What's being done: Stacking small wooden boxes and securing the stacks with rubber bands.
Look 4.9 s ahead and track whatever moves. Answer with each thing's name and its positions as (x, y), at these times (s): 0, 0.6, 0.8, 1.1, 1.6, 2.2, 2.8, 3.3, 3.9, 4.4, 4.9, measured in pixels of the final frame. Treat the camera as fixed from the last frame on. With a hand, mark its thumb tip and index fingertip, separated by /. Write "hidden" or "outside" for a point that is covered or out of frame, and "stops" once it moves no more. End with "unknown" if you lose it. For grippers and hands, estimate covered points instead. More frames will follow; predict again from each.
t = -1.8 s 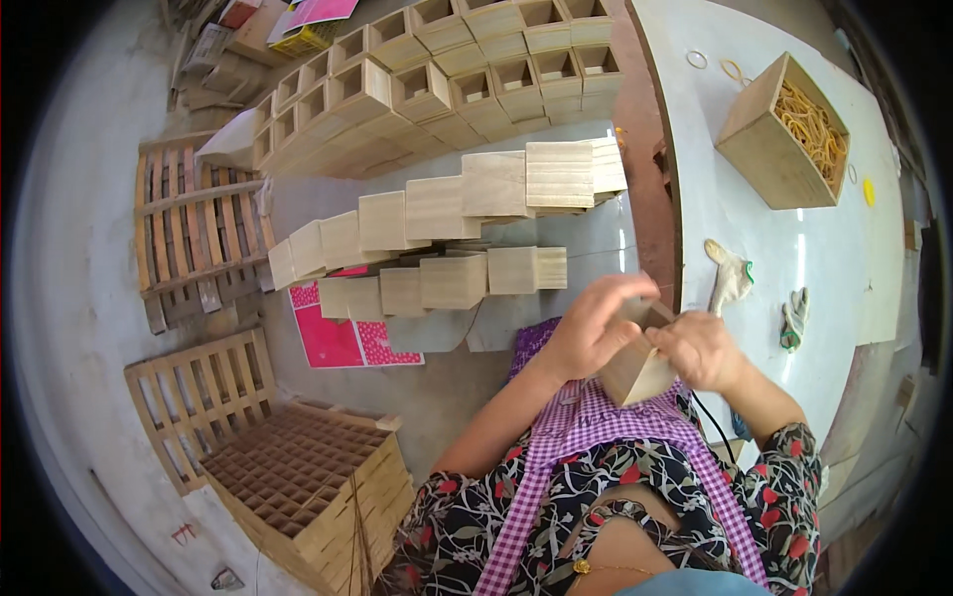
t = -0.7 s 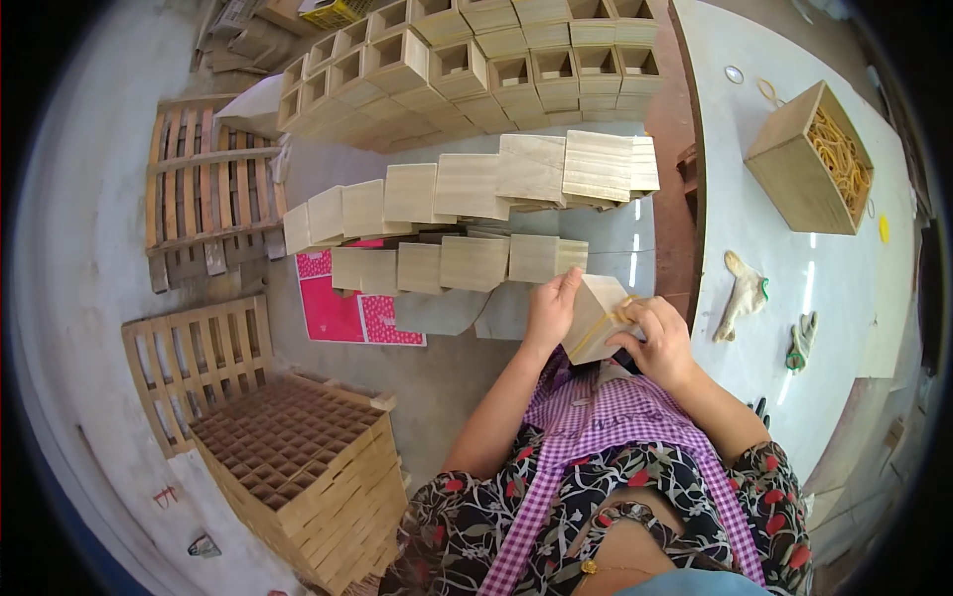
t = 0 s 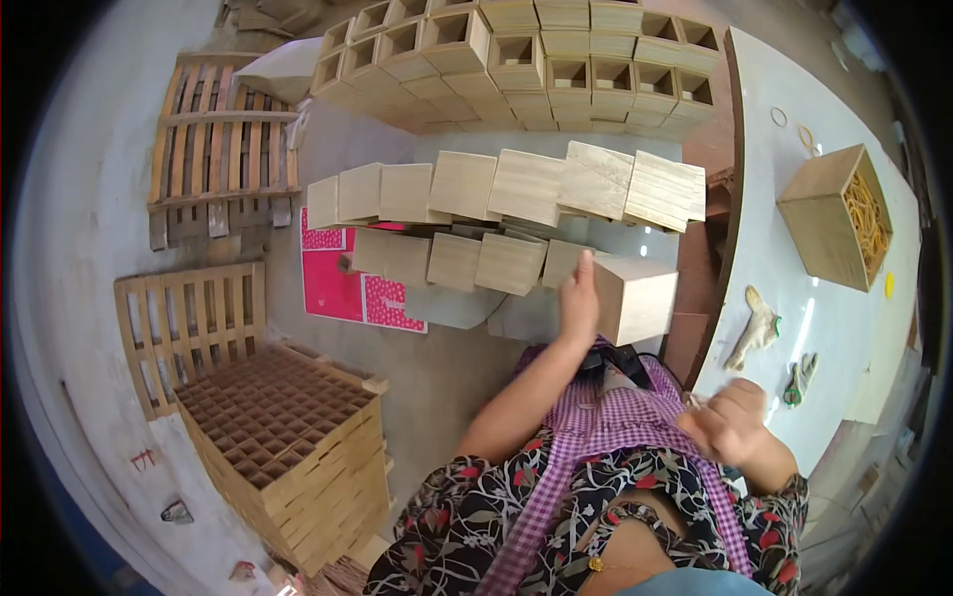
small wooden box: (631, 298) (564, 265) stops
small wooden box: (454, 42) (454, 42) (454, 42) (454, 41) (471, 161) (648, 405) (618, 371) (589, 372) (403, 291) (374, 259) (373, 258)
yellow rubber band: hidden hidden hidden hidden hidden (676, 304) (723, 282) (613, 390) hidden hidden hidden
left hand: (592, 259)/(606, 286) (561, 290)/(565, 293) (566, 294)/(572, 302) (554, 315)/(570, 324) (448, 326)/(438, 274) (638, 342)/(678, 323) (578, 325)/(589, 339) (589, 312)/(579, 323) (363, 305)/(387, 283) (361, 272)/(371, 256) (342, 317)/(342, 310)
right hand: (689, 409)/(717, 409) (795, 179)/(797, 161) (607, 104)/(598, 78) (473, 55)/(455, 35) (515, 145)/(492, 135) (683, 288)/(675, 300) (711, 304)/(711, 277) (604, 405)/(620, 401) (883, 203)/(888, 190) (559, 82)/(536, 64) (428, 58)/(418, 53)

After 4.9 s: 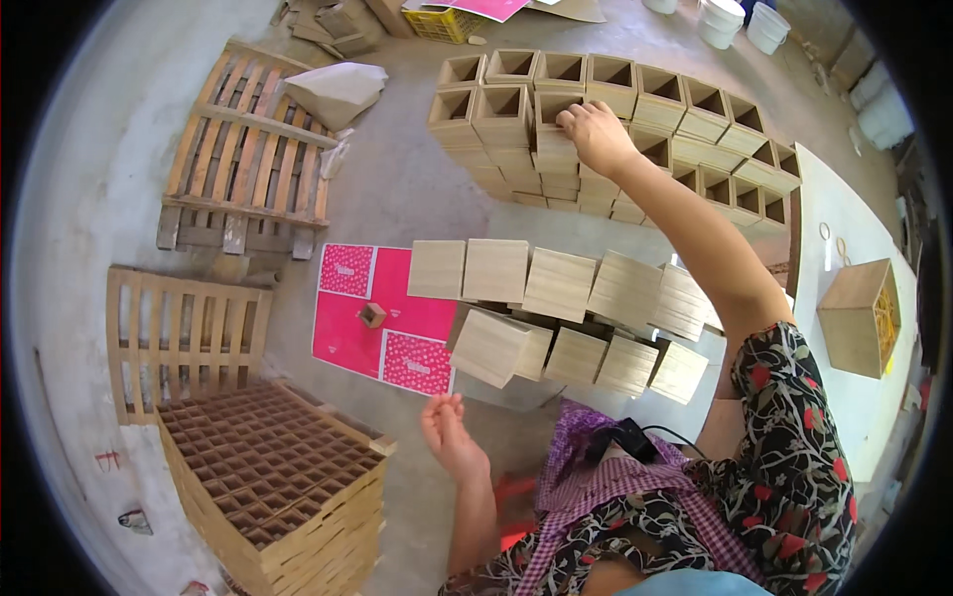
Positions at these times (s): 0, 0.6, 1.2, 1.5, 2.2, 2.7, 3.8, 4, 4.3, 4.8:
small wooden box: (558, 125) (722, 475) (735, 479) (727, 461) (732, 455) (593, 371) (551, 359) stops
small wooden box: (502, 115) (502, 115) (502, 115) (502, 115) (502, 115) (502, 115) (504, 116) (537, 143) (673, 418) (738, 479)
yellow rubber band: hidden (731, 430) (765, 411) (760, 423) (744, 454) (889, 365) hidden hidden hidden hidden
yellow rubber band: hidden hidden hidden hidden hidden hidden hidden hidden (681, 388) (764, 403)
left hand: (443, 407)/(439, 397) (728, 453)/(726, 410) (721, 424)/(739, 428) (714, 412)/(695, 421) (725, 410)/(703, 420) (529, 368)/(546, 352) (531, 398)/(540, 389) (522, 432)/(517, 426) (633, 441)/(616, 382) (750, 428)/(752, 433)
right hand: (579, 133)/(567, 123) (750, 419)/(744, 418) (774, 399)/(770, 395) (733, 477)/(745, 453) (731, 475)/(743, 468) (881, 371)/(880, 367) (522, 130)/(513, 116) (545, 117)/(538, 107) (713, 372)/(707, 369) (790, 385)/(786, 390)

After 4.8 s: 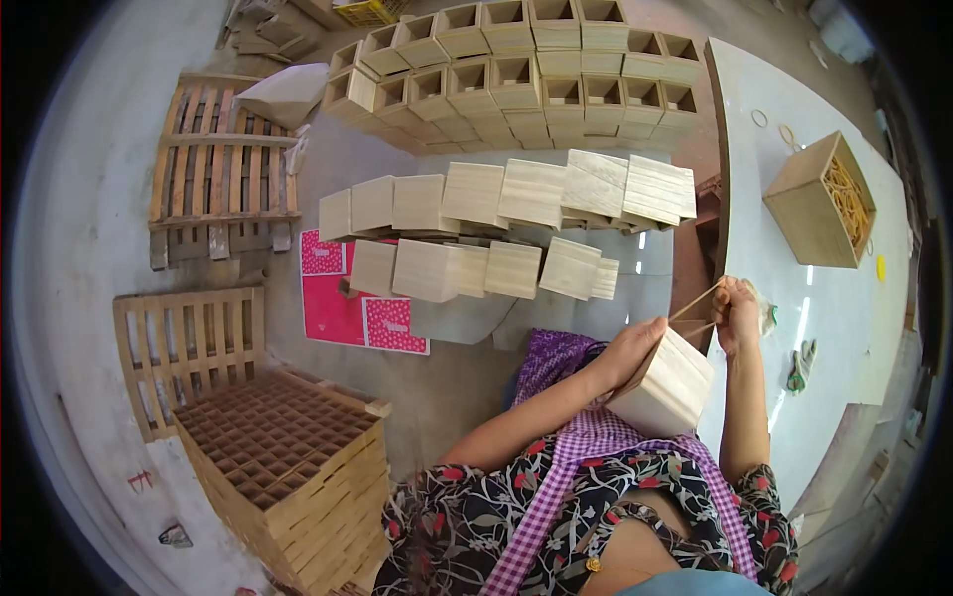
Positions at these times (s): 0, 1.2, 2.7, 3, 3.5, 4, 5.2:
small wooden box: (661, 383) (535, 290) (488, 275) stops
small wooden box: (603, 22) (603, 22) (620, 315) (680, 367) (688, 348) (679, 375) (561, 271)
yellow rubber band: hidden hidden (647, 281) (695, 299) (743, 300) (690, 372) hidden
left hand: (661, 321)/(678, 331) (473, 272)/(499, 270) (627, 298)/(624, 232) (690, 329)/(691, 288) (663, 308)/(649, 321) (671, 315)/(653, 333) (549, 297)/(556, 279)
right hand: (730, 278)/(725, 284) (816, 298)/(813, 293) (643, 288)/(631, 268) (708, 283)/(699, 295) (742, 312)/(742, 284) (670, 406)/(690, 378) (804, 135)/(795, 112)

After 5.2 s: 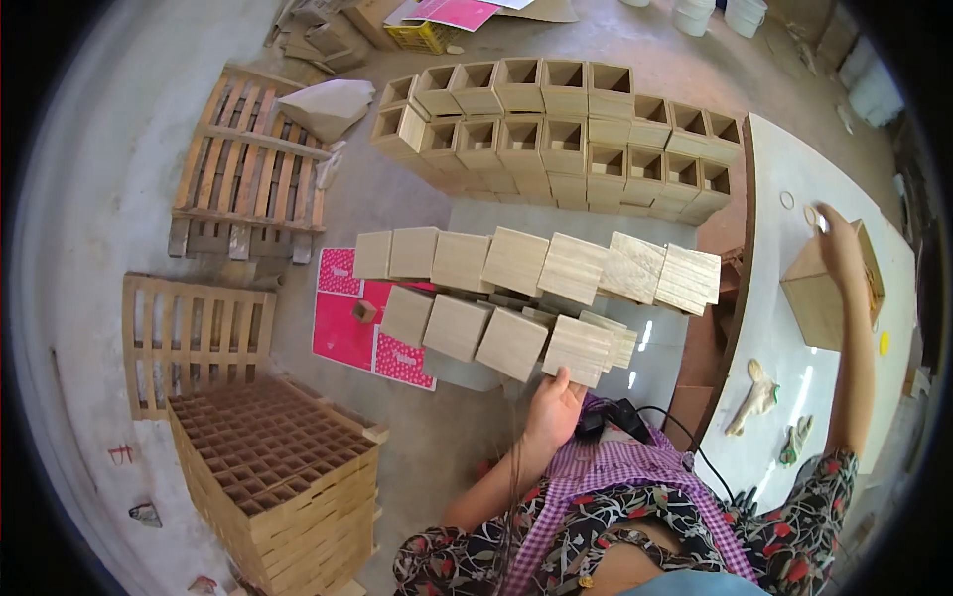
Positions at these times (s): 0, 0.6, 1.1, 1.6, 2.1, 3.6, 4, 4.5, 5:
small wooden box: (610, 89) (615, 98) (664, 396) (686, 460) (678, 471) (440, 281) (336, 272) stops
small wooden box: (566, 85) (566, 85) (566, 85) (566, 85) (566, 85) (566, 85) (566, 85) (548, 82) (549, 205)
yellow rubber band: hidden hidden (670, 366) (713, 429) (701, 375) hidden hidden hidden hidden
left hand: (561, 369)/(570, 352) (559, 418)/(563, 423) (674, 404)/(673, 340) (714, 415)/(702, 403) (685, 439)/(703, 388) (358, 278)/(397, 263) (302, 277)/(319, 262) (317, 310)/(334, 300) (398, 369)/(382, 330)
right hand: (826, 228)/(821, 204) (631, 99)/(625, 92) (699, 357)/(695, 355) (712, 439)/(717, 422) (696, 377)/(697, 378) (886, 320)/(894, 309) (824, 239)/(825, 222) (559, 96)/(547, 76) (590, 200)/(579, 186)

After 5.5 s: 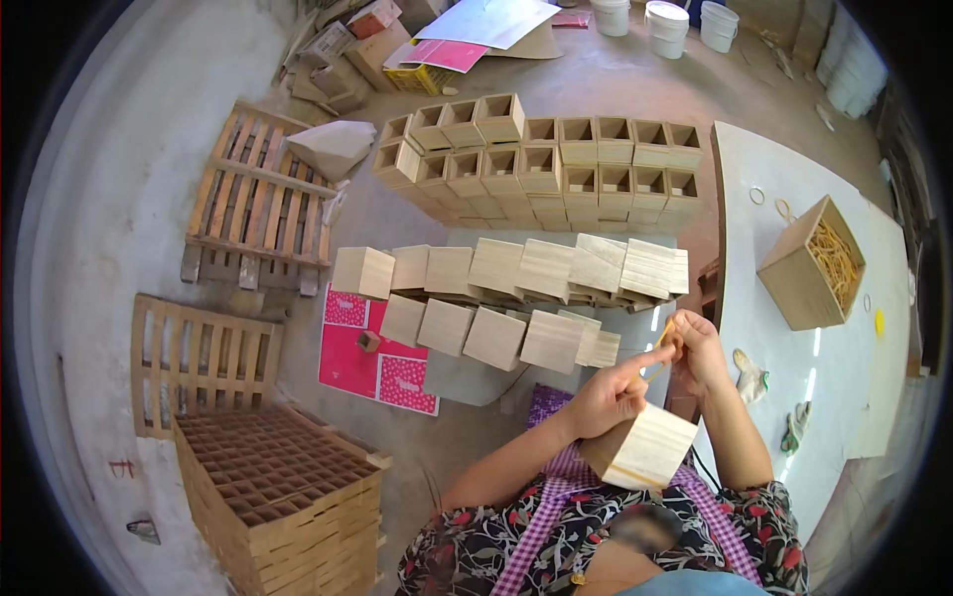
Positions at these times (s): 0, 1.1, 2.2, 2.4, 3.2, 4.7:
small wooden box: (640, 446) (612, 414) (410, 273) stops
small wooden box: (500, 118) (500, 118) (500, 118) (500, 118) (560, 360) (612, 329)
yellow rubber band: (667, 337) (646, 424) hidden hidden hidden hidden
yellow rubber band: hidden hidden hidden hidden (559, 324) (693, 398)
left hand: (643, 395)/(661, 367) (611, 374)/(599, 380) (398, 295)/(403, 282) (398, 313)/(404, 304) (528, 330)/(521, 299) (562, 296)/(565, 312)
right hand: (676, 314)/(672, 331) (639, 436)/(654, 426) (650, 164)/(645, 143) (536, 142)/(521, 115) (584, 305)/(574, 298) (710, 402)/(721, 397)

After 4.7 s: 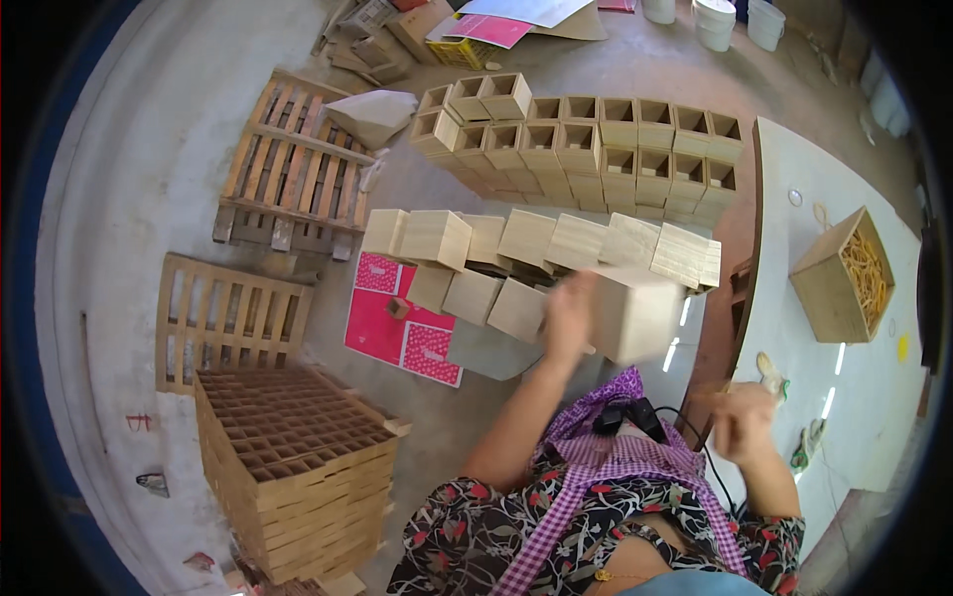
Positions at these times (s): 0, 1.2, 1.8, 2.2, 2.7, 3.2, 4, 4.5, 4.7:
small wooden box: (633, 314) (485, 228) stops
small wooden box: (506, 95) (500, 96) (604, 321) (711, 395) (699, 344) (655, 309) (536, 233) stops
small wooden box: (579, 145) (579, 145) (579, 145) (579, 145) (579, 145) (579, 145) (579, 145) (582, 150) (599, 151)
yellow rubber band: hidden hidden (611, 299) (730, 322) (773, 346) hidden hidden hidden hidden
left hand: (583, 274)/(586, 291) (482, 313)/(481, 300) (595, 329)/(597, 272) (694, 333)/(716, 353) (676, 305)/(660, 324) (606, 248)/(621, 284) (521, 263)/(528, 252) (505, 317)/(510, 306) (527, 318)/(532, 307)
right hand: (724, 403)/(735, 400) (518, 107)/(505, 91) (631, 289)/(626, 287) (746, 311)/(736, 322) (731, 379)/(745, 343) (695, 414)/(701, 412) (718, 186)/(700, 158) (595, 159)/(592, 154) (615, 147)/(608, 133)

